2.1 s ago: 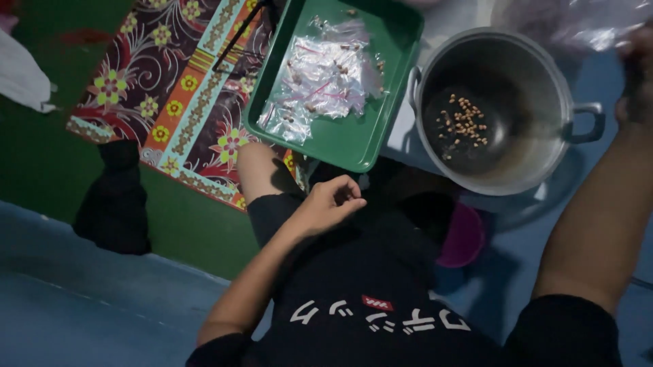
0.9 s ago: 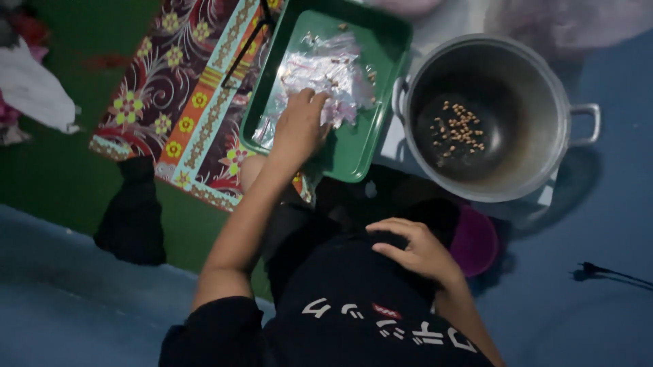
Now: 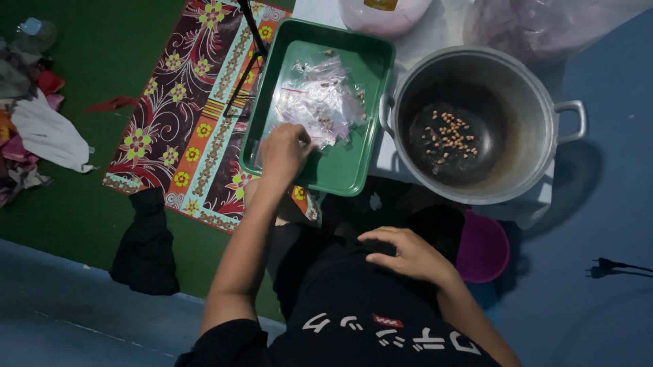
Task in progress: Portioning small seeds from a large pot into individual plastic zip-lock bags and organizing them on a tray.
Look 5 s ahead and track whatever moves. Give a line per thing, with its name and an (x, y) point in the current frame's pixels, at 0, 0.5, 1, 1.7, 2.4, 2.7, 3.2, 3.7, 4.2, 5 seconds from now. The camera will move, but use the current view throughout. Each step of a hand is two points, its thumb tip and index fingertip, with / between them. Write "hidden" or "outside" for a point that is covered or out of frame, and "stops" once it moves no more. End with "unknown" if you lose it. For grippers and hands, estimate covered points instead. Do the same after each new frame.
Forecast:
small clear zip-lock bag: hidden hidden hidden hidden hidden hidden (321, 141) (333, 143) (358, 177) (384, 210)
left hand: (311, 146)/(306, 144) (318, 141)/(307, 142) (316, 150)/(313, 142) (312, 154)/(312, 149) (310, 155)/(311, 150) (310, 155)/(309, 150) (310, 144)/(308, 139) (323, 154)/(322, 149) (352, 188)/(351, 183) (381, 232)/(377, 226)
right hand: (372, 258)/(362, 240) (372, 259)/(362, 239) (373, 260)/(363, 239) (373, 258)/(364, 239) (373, 258)/(365, 238) (374, 258)/(365, 238) (373, 257)/(364, 238) (374, 251)/(365, 237) (379, 235)/(377, 225) (379, 228)/(383, 221)

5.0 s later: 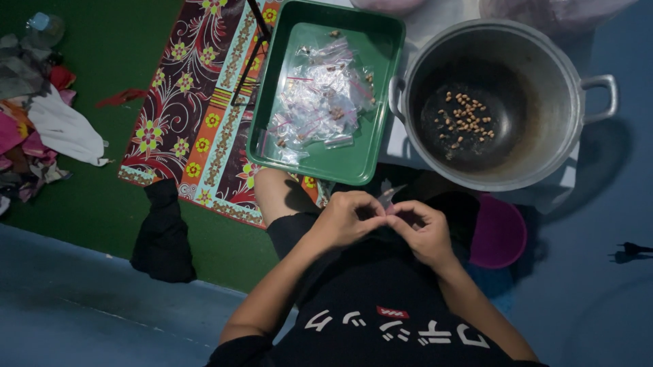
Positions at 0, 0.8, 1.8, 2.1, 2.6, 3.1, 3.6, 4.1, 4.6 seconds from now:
small clear zip-lock bag: (389, 200) (383, 203) (392, 211) (485, 145) (479, 126) (506, 114) (537, 38) (519, 97) (504, 148)
left hand: (386, 223)/(382, 217) (377, 209)/(376, 206) (375, 209)/(372, 202) (369, 204)/(367, 197) (359, 202)/(357, 196) (355, 203)/(353, 196) (353, 203)/(351, 196) (347, 195)/(345, 184) (346, 165)/(342, 159)
right hand: (383, 218)/(388, 211) (392, 216)/(397, 213) (420, 211)/(419, 202) (526, 152)/(532, 147) (503, 117)/(501, 107) (533, 100)/(521, 87) (586, 22)/(593, 11) outside (508, 111)/(517, 86)

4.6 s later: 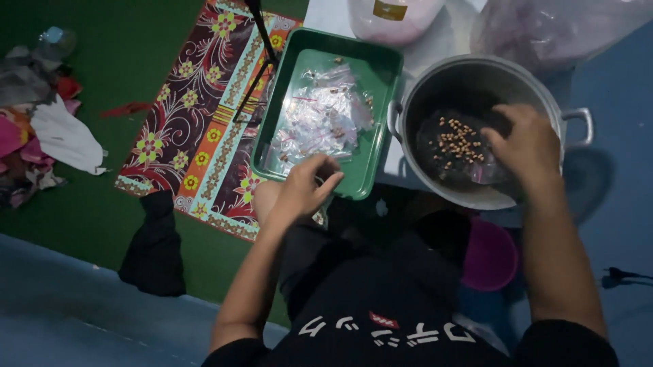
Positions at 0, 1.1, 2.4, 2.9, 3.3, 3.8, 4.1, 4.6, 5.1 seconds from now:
small clear zip-lock bag: (487, 169) (488, 191) hidden hidden hidden hidden hidden hidden hidden
small clear zip-lock bag: hidden hidden hidden hidden hidden (304, 149) (312, 170) (358, 219) (363, 219)
left hand: (338, 178)/(334, 172) (330, 184)/(326, 177) (313, 188)/(310, 180) (315, 151)/(312, 130) (317, 145)/(319, 138) (304, 145)/(300, 135) (312, 156)/(311, 148) (358, 213)/(357, 206) (358, 219)/(352, 204)
right hand: (490, 135)/(498, 113) (491, 207)/(497, 193) outside unknown

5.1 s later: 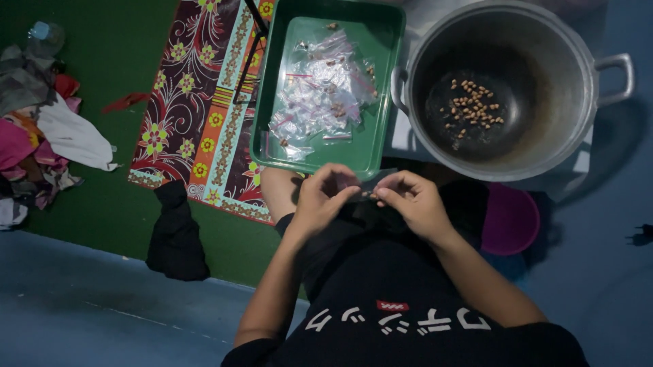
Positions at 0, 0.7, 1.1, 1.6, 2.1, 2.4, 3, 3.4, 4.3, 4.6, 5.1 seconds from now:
small clear zip-lock bag: (368, 190) (368, 188) (368, 185) (369, 185) (369, 184) (368, 182) (369, 182) (368, 182) (377, 181) stops
right hand: (378, 191)/(377, 182) (379, 194)/(380, 183) (380, 191)/(381, 179) (380, 194)/(381, 183) (379, 195)/(381, 184) (379, 195)/(380, 183) (378, 195)/(380, 184) (379, 196)/(380, 184) (389, 189)/(400, 173) (390, 190)/(405, 172) (389, 190)/(406, 182)

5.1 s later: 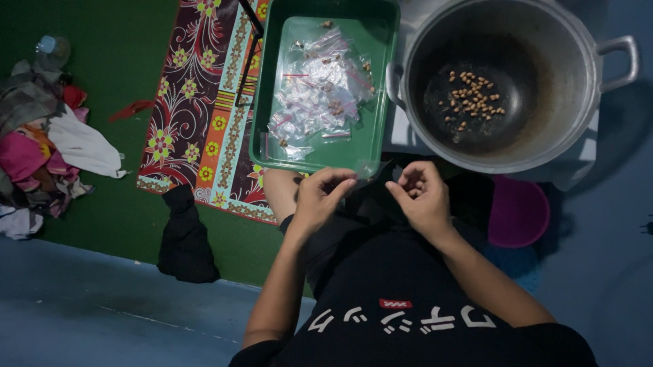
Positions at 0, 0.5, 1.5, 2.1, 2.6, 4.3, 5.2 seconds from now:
small clear zip-lock bag: (375, 171) (374, 193) (377, 186) (365, 192) (397, 173) hidden hidden
left hand: (355, 183)/(356, 176) (374, 203)/(371, 198) (374, 195)/(369, 198) (356, 195)/(355, 192) (354, 192)/(351, 181) (333, 198)/(332, 190) (311, 130)/(310, 124)
right hand: (389, 183)/(406, 174) (372, 202)/(380, 193) (380, 196)/(383, 192) (386, 196)/(385, 170) (438, 161)/(437, 151) outside (404, 223)/(391, 201)

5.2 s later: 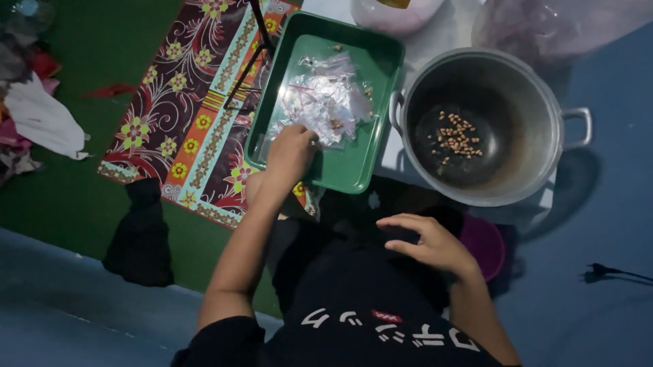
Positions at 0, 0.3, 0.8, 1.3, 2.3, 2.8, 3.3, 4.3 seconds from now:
small clear zip-lock bag: hidden hidden (321, 148) (371, 207) (372, 213) (371, 212) (369, 221) (374, 218)
left hand: (314, 149)/(314, 143) (318, 147)/(318, 143) (309, 124)/(307, 123) (365, 193)/(364, 191) (372, 219)/(367, 210) (367, 220)/(363, 202) (373, 237)/(369, 225) (368, 221)/(370, 218)
right hand: (390, 247)/(380, 225) (382, 245)/(372, 223) (382, 247)/(372, 223) (380, 223)/(382, 191) (377, 221)/(378, 209) (384, 214)/(385, 206) (371, 227)/(372, 216) (382, 218)/(382, 214)

